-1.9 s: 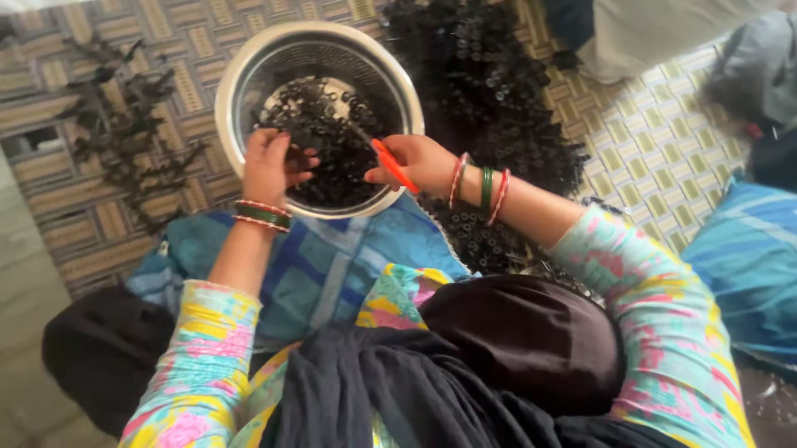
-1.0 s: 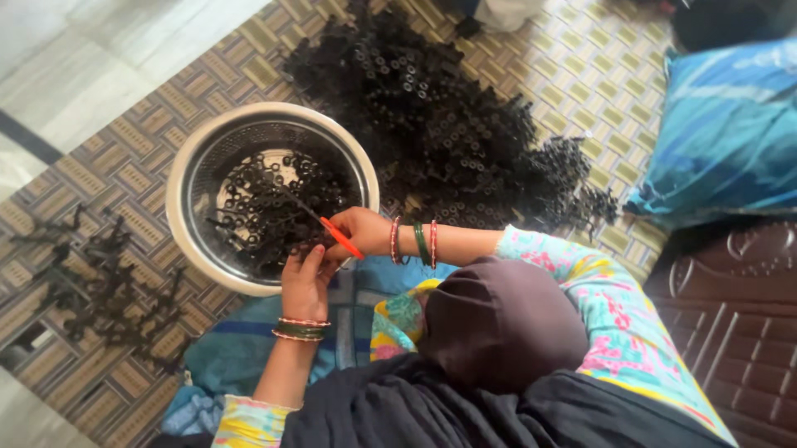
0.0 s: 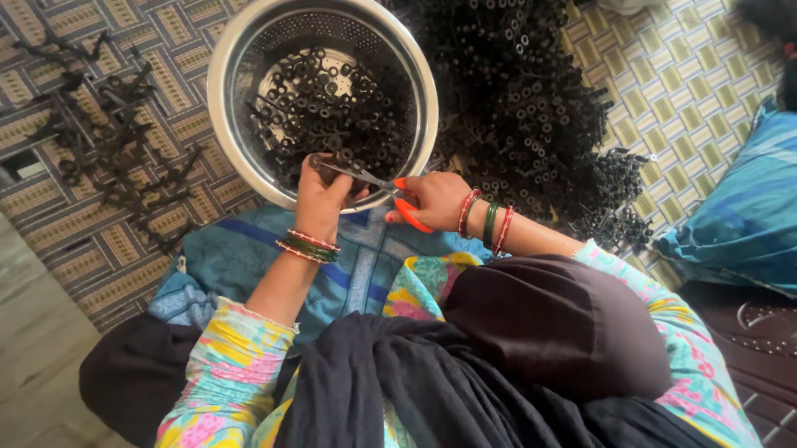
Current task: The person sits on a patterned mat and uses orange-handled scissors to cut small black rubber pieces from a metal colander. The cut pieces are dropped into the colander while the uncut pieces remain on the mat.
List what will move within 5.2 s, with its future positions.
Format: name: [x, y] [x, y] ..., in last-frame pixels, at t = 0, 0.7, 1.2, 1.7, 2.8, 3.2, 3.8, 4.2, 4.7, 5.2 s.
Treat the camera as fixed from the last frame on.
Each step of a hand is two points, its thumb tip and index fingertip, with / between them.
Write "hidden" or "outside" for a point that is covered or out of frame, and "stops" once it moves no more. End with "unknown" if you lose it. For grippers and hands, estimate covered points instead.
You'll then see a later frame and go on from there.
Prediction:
orange-handled scissors: [385, 187] [387, 186] [389, 181] [397, 175] [392, 184] [396, 182] [407, 165] [440, 158] [437, 178] [436, 187]
black rubber ring strip: [337, 169] [349, 170] [352, 170] [354, 165] [356, 173] [368, 181] hidden hidden hidden hidden
black rubber ring strip: hidden hidden hidden hidden hidden hidden hidden hidden [377, 125] [404, 169]
left hand: [354, 161]/[340, 144] [375, 176]/[366, 158] [380, 176]/[376, 156] [366, 176]/[367, 148] [377, 170]/[368, 158] [383, 183]/[376, 157] [200, 90]/[204, 81] [346, 84]/[342, 85] [390, 106]/[392, 93] [431, 165]/[424, 145]
right hand: [390, 217]/[399, 187] [391, 213]/[402, 195] [391, 213]/[407, 197] [393, 203]/[422, 205] [393, 213]/[407, 209] [395, 205]/[406, 214] [398, 199]/[401, 199] [425, 191]/[422, 189] [437, 212]/[449, 206] [437, 222]/[445, 196]

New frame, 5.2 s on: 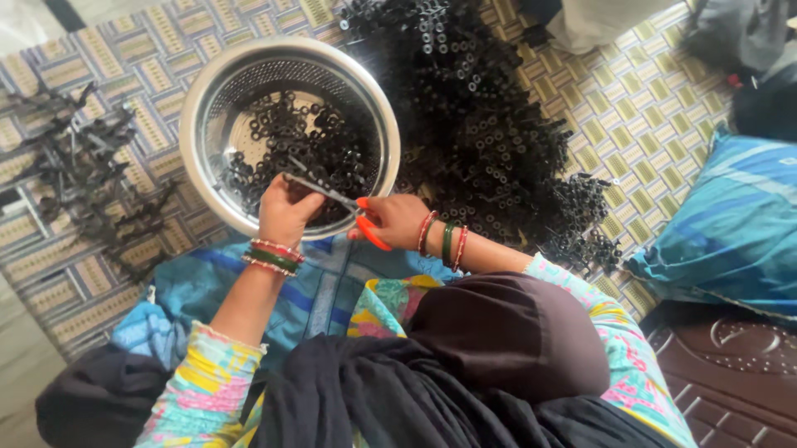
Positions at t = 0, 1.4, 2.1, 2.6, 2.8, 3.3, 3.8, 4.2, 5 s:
orange-handled scissors: [351, 205] [376, 211] [374, 225] [374, 217] [375, 216] [377, 211] [375, 207] [394, 205] [389, 214]
black rubber ring strip: [303, 187] [327, 214] [336, 208] [342, 204] [341, 202] hidden hidden hidden hidden
left hand: [329, 183]/[321, 165] [346, 210]/[348, 194] [357, 198]/[348, 191] [364, 199]/[356, 188] [362, 205]/[355, 186] [224, 198]/[222, 179] [282, 164]/[281, 164] [340, 159]/[338, 135] [347, 175]/[336, 156]
right hand: [349, 237]/[364, 214] [370, 240]/[393, 242] [373, 259]/[384, 237] [372, 246]/[392, 241] [373, 244]/[387, 241] [373, 235]/[381, 242] [375, 234]/[384, 242] [392, 231]/[402, 240] [394, 245]/[404, 227]

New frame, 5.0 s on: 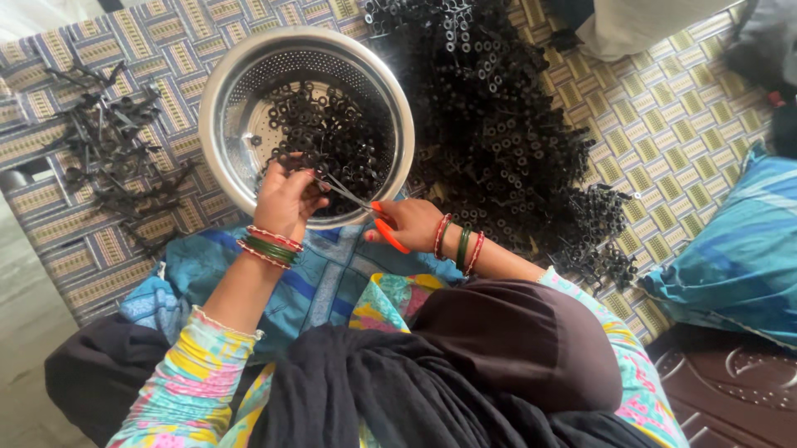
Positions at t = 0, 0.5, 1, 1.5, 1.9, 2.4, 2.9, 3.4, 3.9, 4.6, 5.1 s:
orange-handled scissors: [365, 205] [361, 198] [361, 207] [363, 207] [366, 202] [373, 188] [361, 208] [361, 215] [372, 178] [382, 184] [391, 190]
black rubber ring strip: [299, 167] [307, 178] [316, 186] [326, 194] [331, 198] [319, 183] [316, 185] [320, 194] hidden hidden hidden
black rubber ring strip: hidden hidden hidden hidden hidden hidden hidden hidden hidden [310, 152] [327, 149]
left hand: [315, 160]/[306, 140] [335, 170]/[317, 151] [342, 184]/[330, 167] [353, 197]/[347, 184] [353, 207]/[345, 192] [326, 184]/[327, 166] [327, 171]/[320, 165] [335, 186]/[327, 183] [245, 112]/[257, 115] [329, 148]/[311, 132] [331, 151]/[331, 142]
right hand: [366, 237]/[382, 220] [361, 230]/[380, 214] [361, 238]/[374, 220] [365, 240]/[373, 222] [363, 234]/[386, 224] [368, 206]/[371, 223] [363, 235]/[372, 231] [362, 243]/[382, 240] [363, 202]/[373, 217] [371, 206]/[378, 219] [380, 219]/[382, 225]

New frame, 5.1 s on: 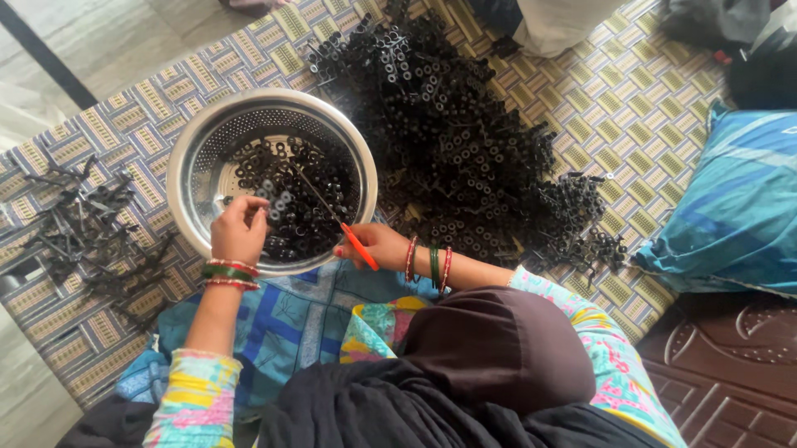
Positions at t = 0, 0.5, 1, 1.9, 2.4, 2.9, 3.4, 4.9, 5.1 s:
orange-handled scissors: [339, 221] [337, 228] [332, 234] [330, 229] [332, 228] [327, 238] [331, 237] [274, 272] [298, 220]
black rubber ring strip: [265, 195] [256, 214] [290, 225] [289, 230] [283, 227] [290, 229] [295, 231] hidden hidden
left hand: [270, 197]/[269, 188] [275, 211]/[272, 199] [315, 221]/[301, 211] [313, 232]/[303, 217] [289, 228]/[293, 216] [303, 218]/[295, 215] [306, 230]/[303, 217] [302, 271]/[307, 246] [258, 225]/[264, 217]
right hand: [331, 251]/[339, 256] [334, 260]/[348, 259] [338, 266]/[349, 237] [328, 259]/[353, 245] [329, 255]/[350, 256] [332, 270]/[341, 247] [331, 267]/[347, 257] [282, 289]/[292, 276] [286, 246]/[297, 252]

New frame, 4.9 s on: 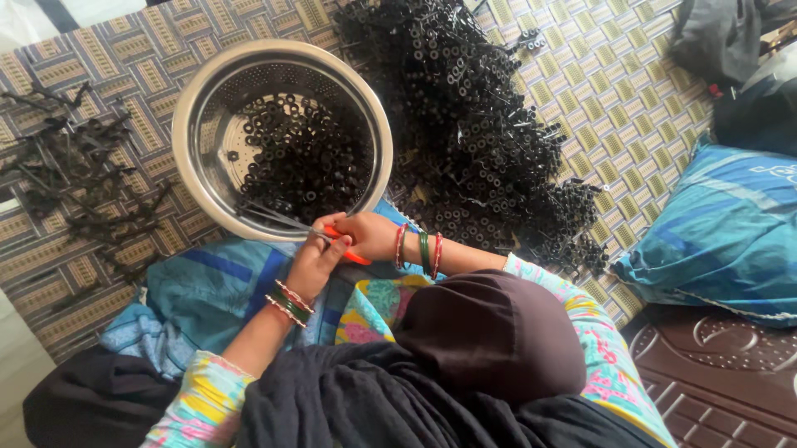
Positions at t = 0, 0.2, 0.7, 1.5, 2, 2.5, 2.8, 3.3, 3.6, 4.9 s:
orange-handled scissors: [314, 230] [344, 183] [381, 158] [376, 173] [363, 177] [343, 178] [306, 180] [287, 172] [296, 197] [297, 207]
black rubber ring strip: hidden hidden hidden hidden hidden [296, 214] [278, 217] [256, 198] [222, 186] [254, 206]
left hand: [351, 232]/[350, 209] [314, 181]/[316, 175] [283, 86]/[282, 54] [250, 146]/[244, 152] [242, 153]/[238, 152] [298, 195]/[301, 190] [270, 208]/[285, 201] [247, 200]/[260, 177] [233, 183]/[228, 171] [278, 214]/[272, 193]
right hand: [321, 247]/[328, 237] [332, 207]/[337, 214] [363, 167]/[362, 181] [359, 191]/[364, 206] [348, 198]/[351, 207] [325, 210]/[325, 198] [291, 217]/[291, 209] [273, 208]/[275, 199] [291, 225]/[311, 215] [297, 236]/[309, 209]

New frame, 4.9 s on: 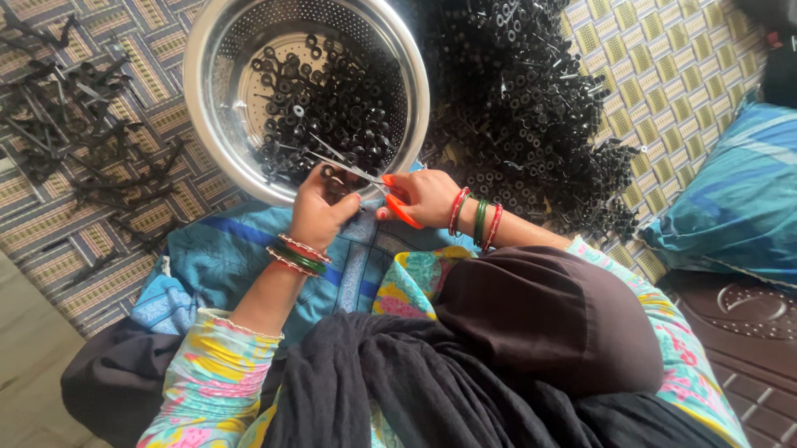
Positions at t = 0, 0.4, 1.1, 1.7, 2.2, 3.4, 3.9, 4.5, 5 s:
orange-handled scissors: [374, 180] [376, 179] [371, 184] [372, 182] [377, 183] [383, 153] [388, 145] [368, 182] [366, 184]
black rubber ring strip: [336, 182] [321, 176] [325, 171] [338, 178] [349, 190] hidden hidden hidden hidden
black rubber ring strip: hidden hidden hidden hidden hidden [318, 159] [355, 173] [311, 168] [323, 178]
left hand: [363, 191]/[357, 167] [339, 179]/[342, 166] [336, 161]/[324, 154] [353, 174]/[346, 161] [361, 190]/[353, 165] [336, 161]/[333, 152] [358, 188]/[357, 168] [334, 166]/[318, 152] [348, 180]/[336, 156]
right hand: [377, 214]/[383, 182] [377, 210]/[401, 208] [381, 221]/[398, 204] [379, 218]/[397, 206] [378, 212]/[389, 210] [378, 199]/[374, 196] [373, 187]/[378, 183] [375, 214]/[384, 181] [373, 215]/[380, 187]

